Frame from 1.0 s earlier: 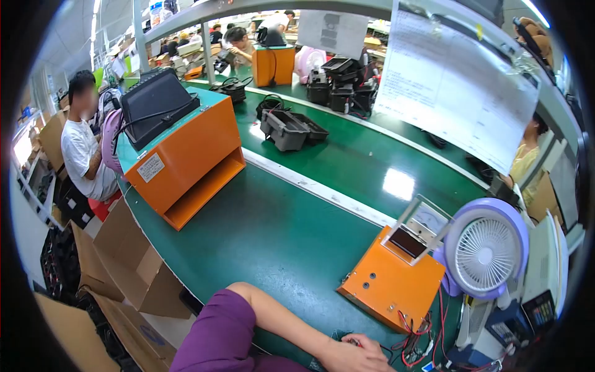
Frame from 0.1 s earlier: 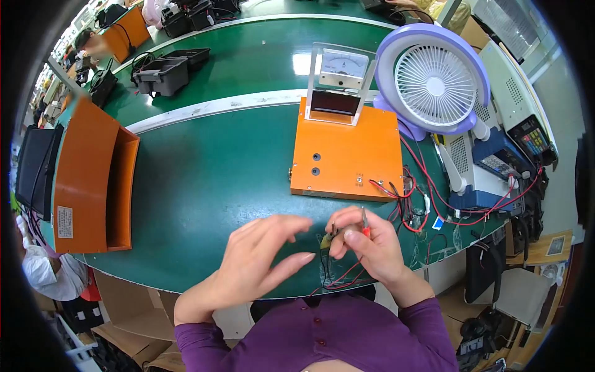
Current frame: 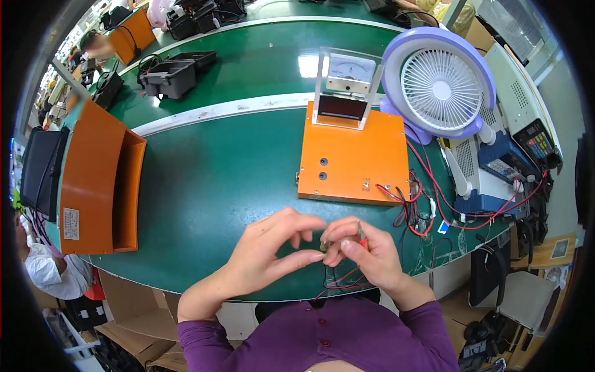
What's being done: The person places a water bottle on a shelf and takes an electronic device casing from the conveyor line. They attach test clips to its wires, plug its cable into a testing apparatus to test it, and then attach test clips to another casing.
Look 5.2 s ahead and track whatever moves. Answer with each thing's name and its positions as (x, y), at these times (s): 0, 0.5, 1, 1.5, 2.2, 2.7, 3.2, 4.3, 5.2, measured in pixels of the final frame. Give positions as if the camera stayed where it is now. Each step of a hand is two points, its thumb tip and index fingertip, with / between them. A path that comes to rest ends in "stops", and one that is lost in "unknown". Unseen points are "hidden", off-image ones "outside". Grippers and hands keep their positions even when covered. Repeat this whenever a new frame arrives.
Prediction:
grey plastic device casing with coiled black cable and wires: (175, 76) (175, 76) (187, 66) (208, 40) (191, 241) (204, 222) (211, 224) stops
pair of alligator test clips with red and black leads: (344, 243) (334, 247) (369, 233) (362, 249) (351, 272) (363, 270) (346, 250) (290, 286) (291, 263)
left hand: (316, 256)/(319, 233) (327, 244)/(332, 233) (185, 70)/(187, 58) (189, 68)/(188, 64) (203, 282)/(215, 272) (255, 270)/(253, 249) (266, 292)/(274, 279) (255, 279)/(258, 270) (273, 265)/(268, 254)
right hand: (344, 243)/(328, 233) (330, 245)/(326, 236) (354, 232)/(353, 230) (345, 254)/(344, 251) (341, 274)/(335, 266) (346, 275)/(343, 268) (356, 232)/(345, 242) (284, 290)/(286, 286) (287, 265)/(289, 258)

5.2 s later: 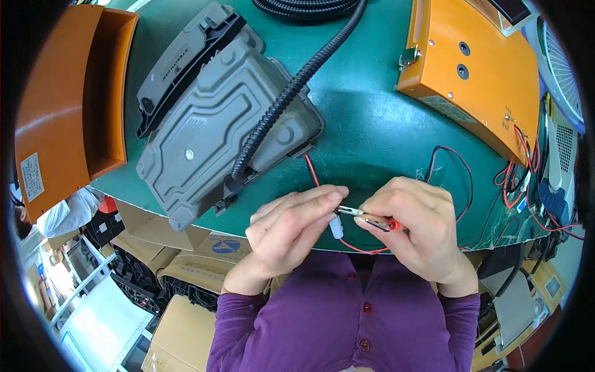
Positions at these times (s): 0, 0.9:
right hand: (362, 220)/(373, 212) (374, 223)/(388, 217)

